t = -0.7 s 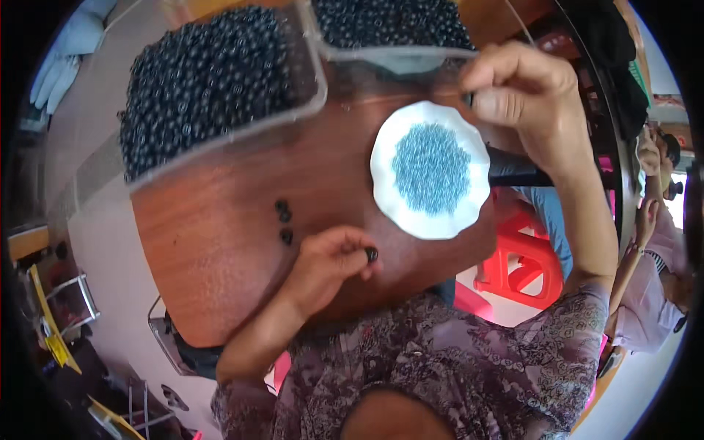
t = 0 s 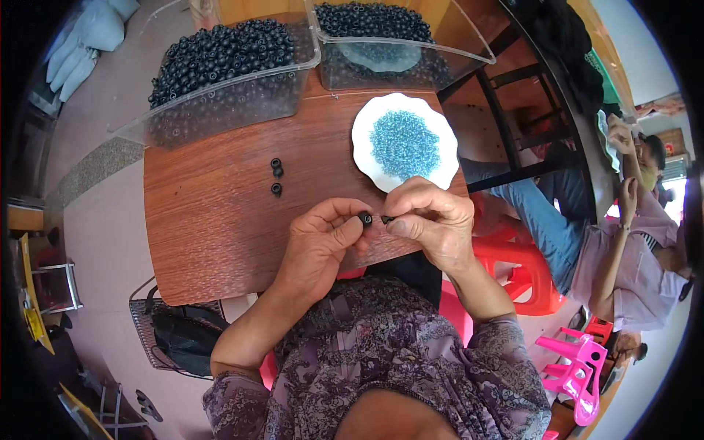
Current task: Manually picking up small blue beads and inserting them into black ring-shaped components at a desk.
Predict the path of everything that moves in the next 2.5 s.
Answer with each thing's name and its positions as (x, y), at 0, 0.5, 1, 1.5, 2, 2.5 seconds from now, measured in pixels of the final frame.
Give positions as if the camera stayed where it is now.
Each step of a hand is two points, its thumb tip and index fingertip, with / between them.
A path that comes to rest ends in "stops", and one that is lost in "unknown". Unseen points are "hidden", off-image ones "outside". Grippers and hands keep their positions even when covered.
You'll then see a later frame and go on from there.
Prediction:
black ring-shaped component: (365, 219) (356, 218) (351, 210) (352, 212) (354, 211) (349, 200)
small black plug piece: (386, 219) (374, 216) (375, 203) (360, 212) (361, 208) (353, 201)
left hand: (359, 222)/(368, 208) (347, 220)/(357, 209) (346, 212)/(353, 201) (349, 216)/(352, 203) (353, 216)/(354, 203) (346, 203)/(348, 195)
right hand: (392, 224)/(391, 212) (377, 224)/(373, 209) (374, 212)/(374, 198) (363, 221)/(365, 207) (368, 210)/(363, 200) (358, 212)/(355, 185)

